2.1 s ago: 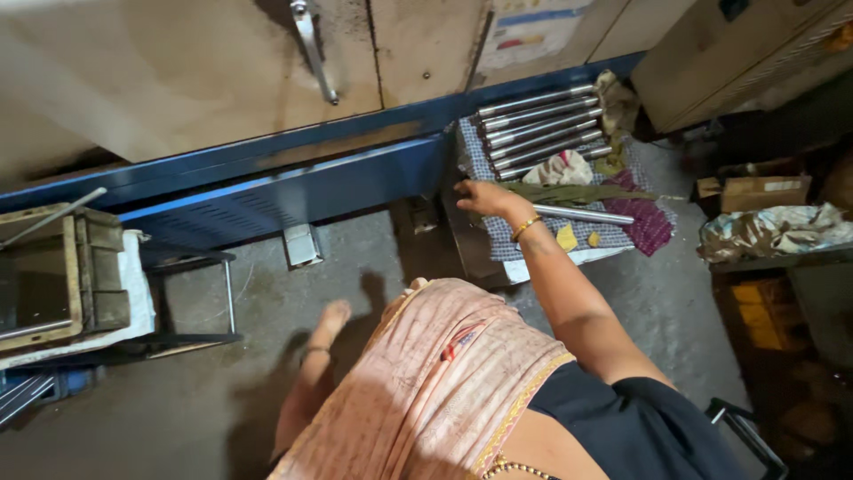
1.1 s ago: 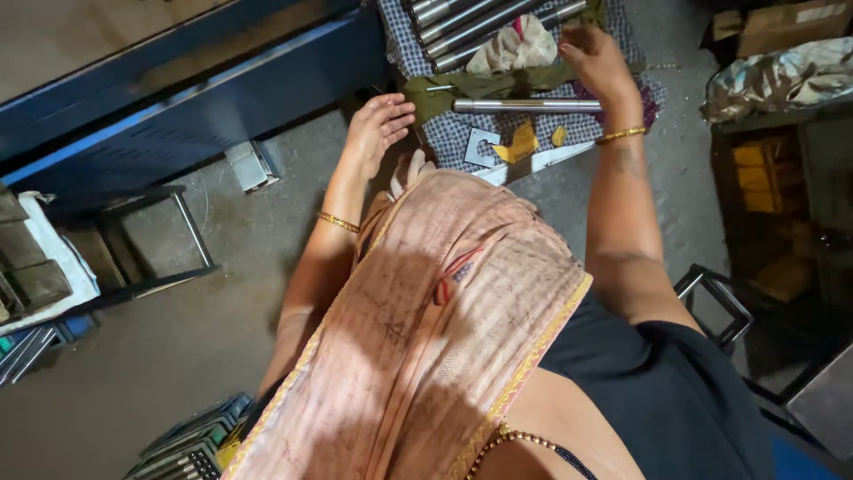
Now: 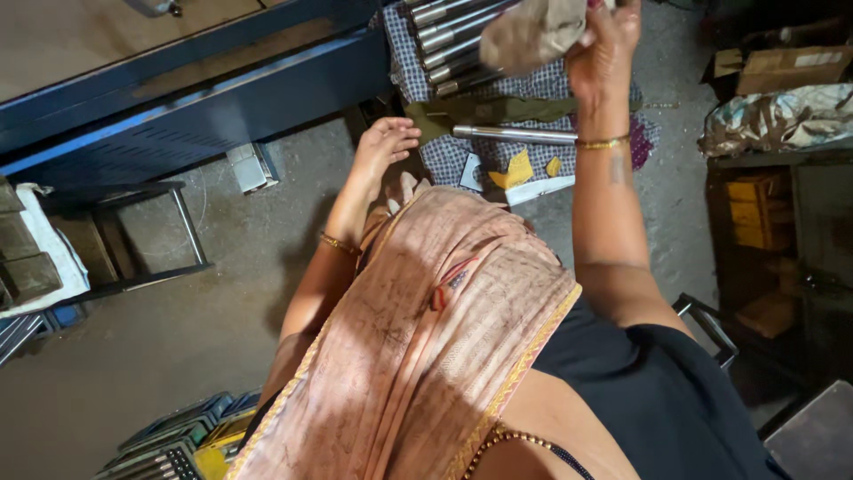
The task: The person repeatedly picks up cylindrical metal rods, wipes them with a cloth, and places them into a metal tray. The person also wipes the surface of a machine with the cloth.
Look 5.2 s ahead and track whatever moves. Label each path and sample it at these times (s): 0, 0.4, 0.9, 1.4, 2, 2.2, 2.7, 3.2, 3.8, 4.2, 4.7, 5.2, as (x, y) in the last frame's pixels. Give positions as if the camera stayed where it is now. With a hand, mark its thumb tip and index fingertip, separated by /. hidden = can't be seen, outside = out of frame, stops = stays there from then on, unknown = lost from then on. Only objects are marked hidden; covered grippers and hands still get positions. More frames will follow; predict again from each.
beige and pink floral rag: (489, 68) (470, 59) (418, 62) (420, 52) (400, 128) (399, 134) (407, 100) (389, 127) (355, 127) (353, 130) (346, 142) (364, 91)
hollow steel rod: (530, 136) (530, 136) (530, 136) (530, 136) (530, 136) (530, 136) (530, 136) (530, 136) (530, 136) (514, 146) (475, 152) (323, 120)
left hand: (405, 128)/(411, 120) (458, 123)/(445, 92) (317, 74)/(323, 67) (310, 76)/(319, 96) (379, 127)/(402, 116) (407, 104)/(426, 90) (417, 75)/(446, 60) (376, 115)/(395, 104) (343, 145)/(357, 135) (346, 118)/(356, 108) (351, 106)/(356, 98) (360, 66)/(352, 61)

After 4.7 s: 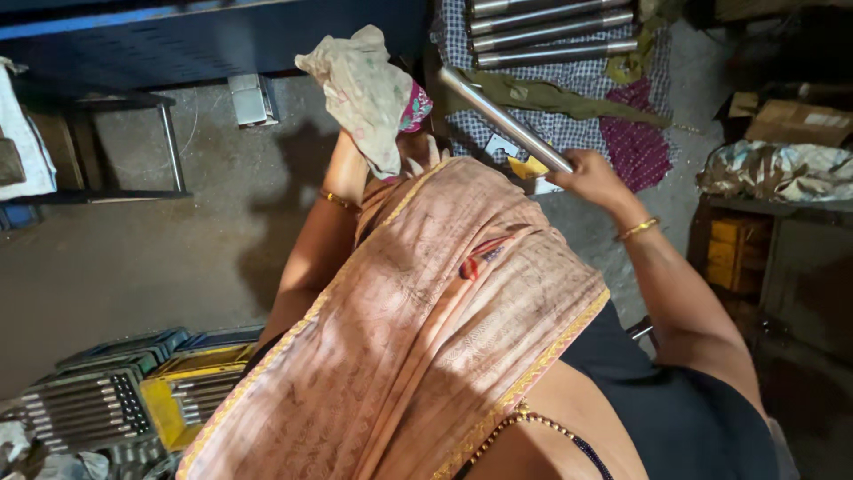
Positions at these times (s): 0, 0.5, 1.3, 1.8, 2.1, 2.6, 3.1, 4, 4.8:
beige and pink floral rag: (365, 91) (399, 37) (377, 11) (337, 6) hidden hidden hidden hidden (441, 92)
hollow steel rod: (512, 127) (353, 61) (383, 71) (375, 74) (297, 107) (296, 131) (258, 178) hidden (349, 30)
left hand: (376, 55)/(382, 47) (396, 13)/(387, 5) outside outside unknown
right hand: (548, 177)/(555, 168) (427, 98)/(438, 83) (446, 107)/(442, 101) (467, 124)/(470, 91) (468, 134)/(463, 122) (472, 132)/(477, 104) (507, 147)/(504, 123) (612, 22)/outside (469, 122)/(465, 82)

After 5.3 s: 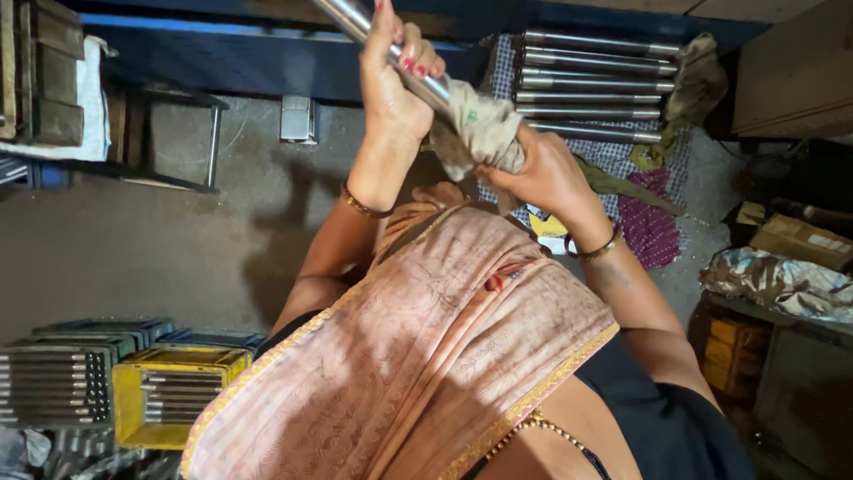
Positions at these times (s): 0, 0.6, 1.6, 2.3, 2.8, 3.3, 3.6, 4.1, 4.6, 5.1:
beige and pink floral rag: (477, 128) (483, 62) (484, 198) (457, 101) (507, 111) (566, 187) (572, 193) (552, 215) stops
hollow steel rod: (407, 69) (238, 60) (329, 105) (442, 127) (496, 138) (421, 111) (411, 119) (405, 130) (395, 98) (274, 78)
olive green cloth swab on a wire: (610, 184) (610, 184) (610, 184) (610, 184) (610, 184) (610, 184) (610, 184) (610, 184) (584, 152) (621, 150)
left hand: (382, 4)/(394, 33) (255, 33)/(261, 46) (300, 94)/(304, 101) (485, 137)/(477, 100) (512, 155)/(511, 128) (451, 118)/(423, 105) (445, 118)/(423, 121) (437, 126)/(415, 129) (423, 79)/(407, 96) (187, 19)/(226, 64)
right hand: (483, 172)/(493, 135) (485, 102)/(494, 55) (479, 186)/(462, 182) (472, 92)/(486, 66) (594, 66)/(554, 75) (587, 160)/(580, 161) (502, 212)/(514, 201) (594, 191)/(609, 196) (619, 171)/(618, 171) (700, 125)/(694, 117)

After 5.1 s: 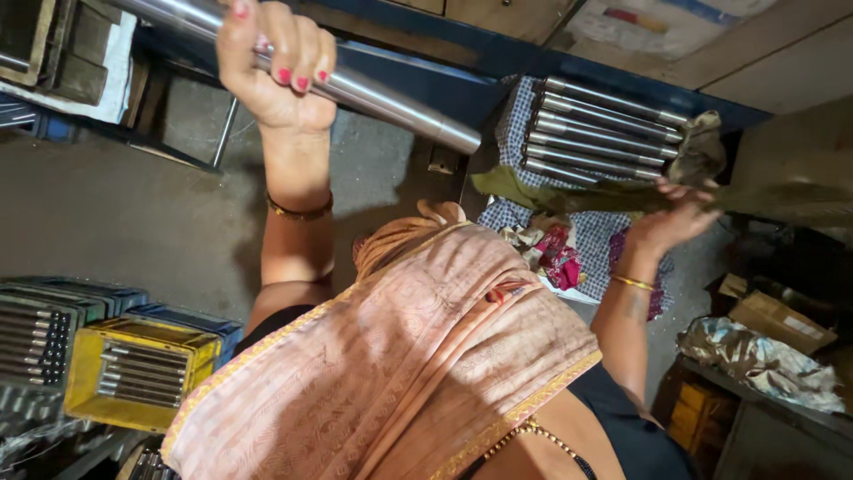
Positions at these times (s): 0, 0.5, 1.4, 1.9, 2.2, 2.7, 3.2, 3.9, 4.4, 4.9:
hollow steel rod: (307, 73) (292, 62) (362, 84) (315, 94) (324, 97) (430, 135) (452, 128) (487, 197) (408, 196) (345, 166)
olive green cloth swab on a wire: (626, 199) (620, 196) (553, 201) (532, 218) (543, 208) (236, 40) (524, 43) (578, 193) (564, 213) (575, 228)
left hand: (236, 4)/(264, 52) (155, 4)/(188, 37) (273, 5)/(291, 47) outside/(181, 29) (169, 8)/(193, 37) (386, 68)/(392, 85) (502, 113)/(480, 122) (509, 204)/(510, 197) (454, 210)/(456, 204) (383, 167)/(377, 159)
right hand: (698, 191)/(694, 183) (608, 180)/(615, 168) (573, 198)/(559, 153) (630, 286)/(619, 246) (671, 230)/(647, 241) (604, 164)/(547, 138) (567, 140)/(538, 107) (605, 163)/(599, 168) (649, 201)/(640, 203) (688, 272)/(684, 268)

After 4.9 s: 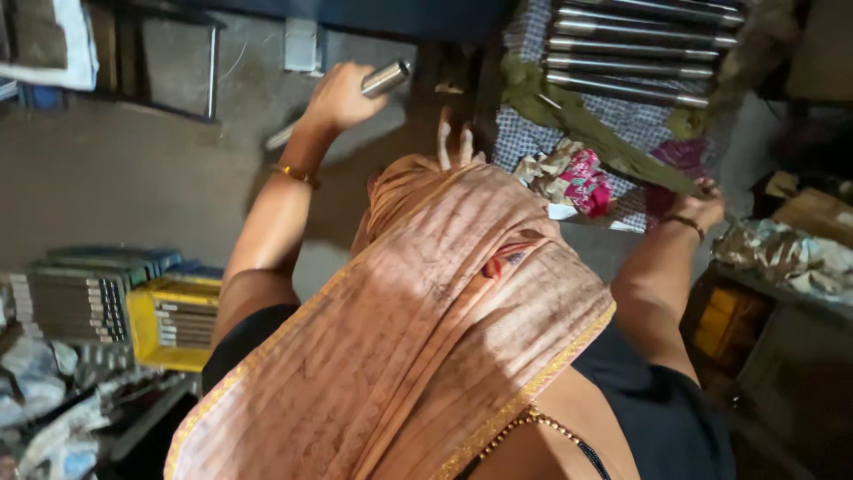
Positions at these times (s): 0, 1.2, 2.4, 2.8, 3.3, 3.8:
hollow steel rod: (341, 103) (324, 172) (299, 197) (291, 198) (244, 147) (306, 170)
olive green cloth swab on a wire: (602, 140) (564, 124) stops
left hand: (382, 98)/(375, 89) (366, 188)/(359, 173) (339, 202)/(323, 192) (344, 191)/(336, 175) (158, 133)/(181, 149) (300, 109)/(311, 124)
right hand: (731, 177)/(727, 173) (387, 203)/(375, 187) (282, 233)/(271, 188) (275, 232)/(260, 190) (383, 177)/(380, 120) (289, 238)/(270, 195)

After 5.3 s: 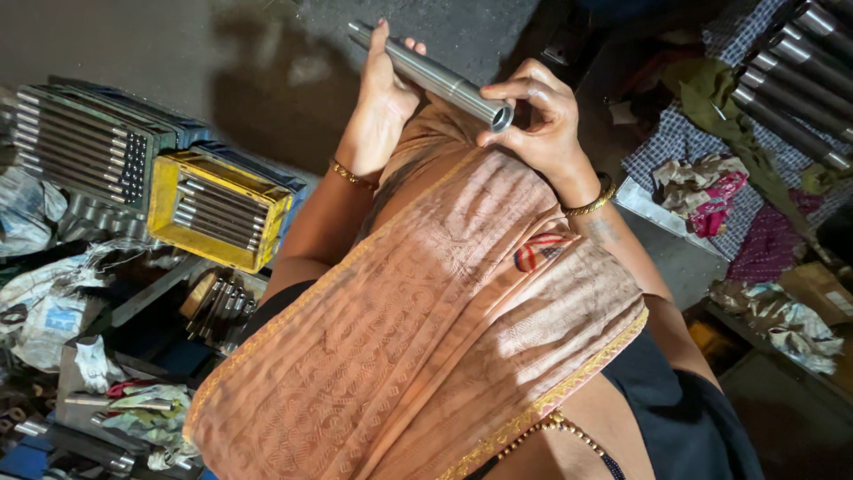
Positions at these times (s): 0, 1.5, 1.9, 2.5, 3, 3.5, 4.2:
hollow steel rod: (435, 77) (461, 83) (446, 6) outside outside outside outside
left hand: (379, 15)/(397, 35) (460, 34)/(487, 45) outside outside unknown
right hand: (475, 143)/(487, 92) (452, 117)/(464, 62) (428, 29)/outside outside outside outside outside

